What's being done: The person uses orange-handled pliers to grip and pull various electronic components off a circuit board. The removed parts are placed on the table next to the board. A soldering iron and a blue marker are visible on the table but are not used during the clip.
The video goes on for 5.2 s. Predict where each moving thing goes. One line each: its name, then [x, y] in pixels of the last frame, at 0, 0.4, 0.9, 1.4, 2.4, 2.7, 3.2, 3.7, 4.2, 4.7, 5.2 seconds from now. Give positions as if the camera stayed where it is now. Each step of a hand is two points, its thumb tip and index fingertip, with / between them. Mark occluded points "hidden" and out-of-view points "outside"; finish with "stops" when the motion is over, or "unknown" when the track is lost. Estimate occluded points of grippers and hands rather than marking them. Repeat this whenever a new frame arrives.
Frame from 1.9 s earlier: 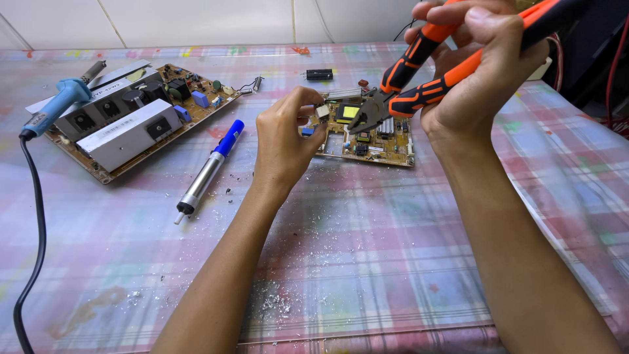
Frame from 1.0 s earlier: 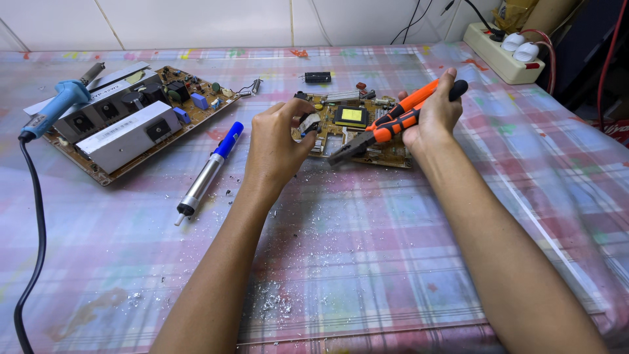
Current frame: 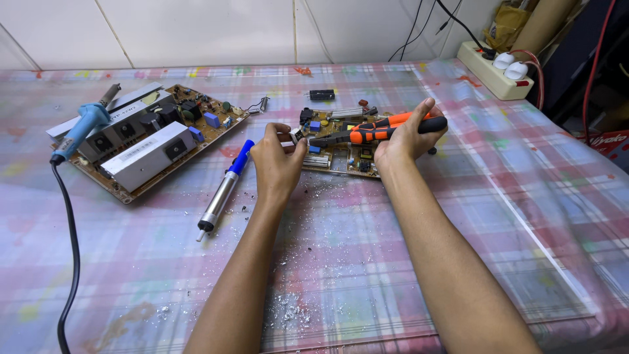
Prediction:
orange and black pliers: [375, 132] [375, 130] [371, 126] [381, 118] [377, 111] [375, 111] [377, 109] [378, 109] [380, 108] stops
left hand: [302, 142]/[287, 130] [306, 145]/[294, 130] [307, 146]/[295, 131] [302, 146]/[288, 128] [304, 135]/[286, 121] [304, 139]/[295, 125] [308, 142]/[290, 128] [305, 141]/[288, 125] [304, 138]/[291, 119] [304, 134]/[293, 118] [312, 143]/[297, 120]
right hand: [432, 95]/[430, 107] [418, 97]/[429, 103] [408, 100]/[415, 93] [418, 102]/[427, 79] [415, 101]/[428, 58] [414, 100]/[429, 56] [418, 99]/[431, 54] [420, 99]/[425, 55] [422, 96]/[427, 54] [427, 95]/[434, 51] [428, 87]/[427, 67]

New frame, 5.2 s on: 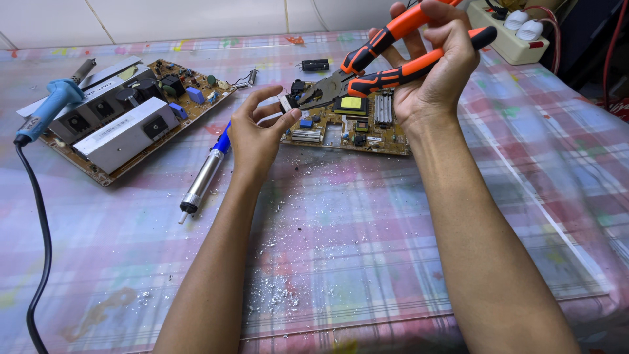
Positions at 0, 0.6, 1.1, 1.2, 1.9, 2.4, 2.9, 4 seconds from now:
orange and black pliers: [377, 68] [390, 71] [389, 71] [392, 71] [400, 78] [398, 79] [394, 74] [376, 84]
small black and white transformer: [287, 103] [306, 117] [308, 122] [308, 123] [308, 117] [302, 114] [298, 107] [301, 122]
left hand: [300, 115]/[283, 89] [306, 124]/[302, 109] [306, 125]/[304, 113] [305, 125]/[304, 114] [298, 108]/[296, 114] [291, 106]/[286, 114] [289, 105]/[282, 103] [297, 129]/[304, 109]
right hand: [426, 40]/[426, 15] [455, 6]/[440, 13] outside/[443, 5] [457, 1]/[447, 8] [480, 14]/[473, 8] [473, 18]/outside [461, 16]/outside [423, 26]/outside

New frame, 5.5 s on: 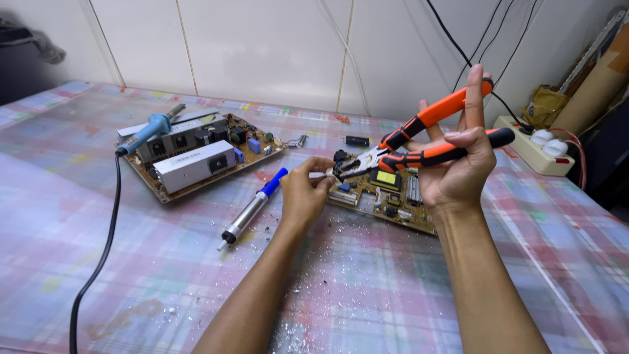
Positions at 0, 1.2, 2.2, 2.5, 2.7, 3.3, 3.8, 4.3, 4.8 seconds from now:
orange and black pliers: [405, 148] [408, 154] [413, 163] [405, 158] [414, 149] [390, 139] [406, 146] [392, 146] [392, 148]
left hand: [332, 180]/[334, 162] [338, 182]/[338, 168] [397, 203]/[372, 145] [395, 189]/[390, 127] [404, 183]/[403, 106] [386, 173]/[385, 111] [395, 175]/[392, 109] [393, 164]/[380, 114] [394, 163]/[378, 114]
right hand: [447, 135]/[481, 63] [447, 134]/[435, 96] [450, 132]/[482, 94] [419, 124]/[458, 75] [422, 118]/[462, 71] [376, 135]/[396, 76] [393, 134]/[421, 83] [378, 146]/[385, 98] [383, 155]/[391, 95]

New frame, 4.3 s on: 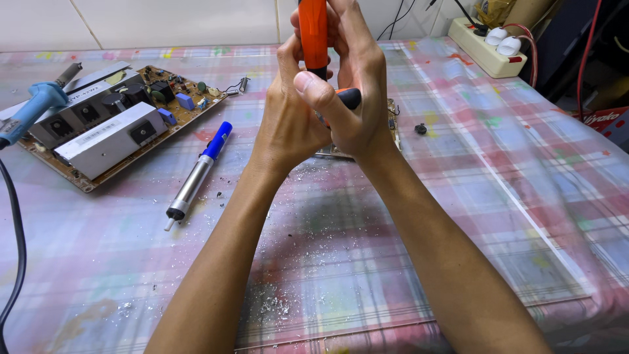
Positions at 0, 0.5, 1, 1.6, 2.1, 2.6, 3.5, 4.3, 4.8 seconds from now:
orange and black pliers: [321, 74] [322, 77] [347, 86] [356, 89] [372, 81] [364, 92] [363, 75] [382, 74] [374, 90]
small black and white transformer: hidden hidden hidden hidden [318, 114] [323, 126] [296, 110] [287, 110] [291, 108]
left hand: [336, 95]/[311, 33] [337, 94]/[307, 34] [356, 129]/[330, 26] [359, 122]/[347, 37] [346, 132]/[326, 67] [322, 150]/[313, 96] [295, 117]/[296, 105] [270, 117]/[283, 103] [278, 116]/[284, 103]
right hand: [302, 77]/[302, 6] [313, 87]/[310, 1] [348, 52]/[348, 11] [380, 51]/[364, 12] [431, 34]/outside [412, 31]/[386, 1] [439, 20]/outside [469, 19]/outside [459, 17]/[441, 7]

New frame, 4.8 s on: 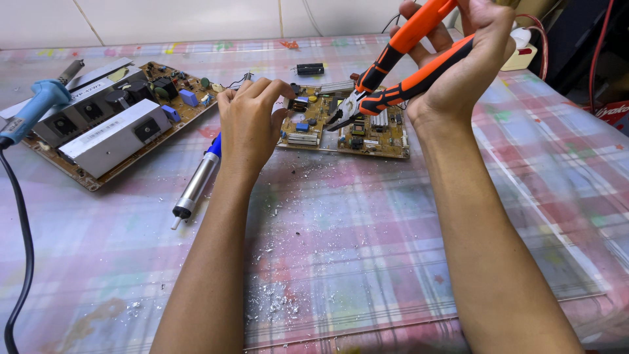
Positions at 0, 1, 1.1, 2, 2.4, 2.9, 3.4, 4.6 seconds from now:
orange and black pliers: [386, 86] [379, 115] [376, 119] [356, 134] stops
small black and white transformer: [298, 104] [303, 90] [304, 86] [302, 76] [303, 77] [308, 77] stops
left hand: [284, 113]/[290, 99] [289, 98]/[297, 85] [291, 97]/[293, 86] [283, 89]/[295, 81] [289, 86]/[296, 81] [292, 86]/[296, 86] [292, 85]/[294, 84] [297, 80]/[302, 72]
right hand: [476, 7]/outside [425, 84]/[424, 88] [420, 91]/[424, 94] [309, 82]/[313, 83] [313, 79]/[315, 80] [320, 72]/[320, 73] stops

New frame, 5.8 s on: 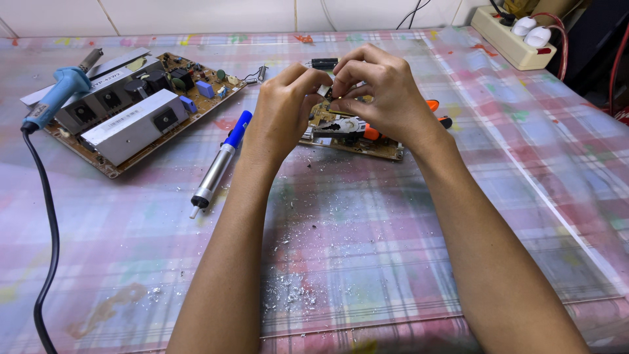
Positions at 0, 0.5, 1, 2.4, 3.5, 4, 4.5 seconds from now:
orange and black pliers: [375, 131] [375, 131] [375, 131] [388, 122] [389, 121] [390, 118] [404, 117]
small black and white transformer: [325, 92] [326, 96] [323, 96] [318, 110] [321, 120] [325, 116] [330, 118]
left hand: [313, 96]/[328, 87] [325, 97]/[328, 90] [321, 99]/[326, 89] [310, 116]/[315, 103] [312, 124]/[318, 111] [318, 121]/[323, 107] [320, 122]/[327, 108]
right hand: [329, 106]/[338, 97] [333, 106]/[339, 97] [327, 104]/[333, 94] [394, 113]/[419, 123] [413, 67]/[417, 80] [405, 67]/[407, 80] [426, 66]/[402, 64]

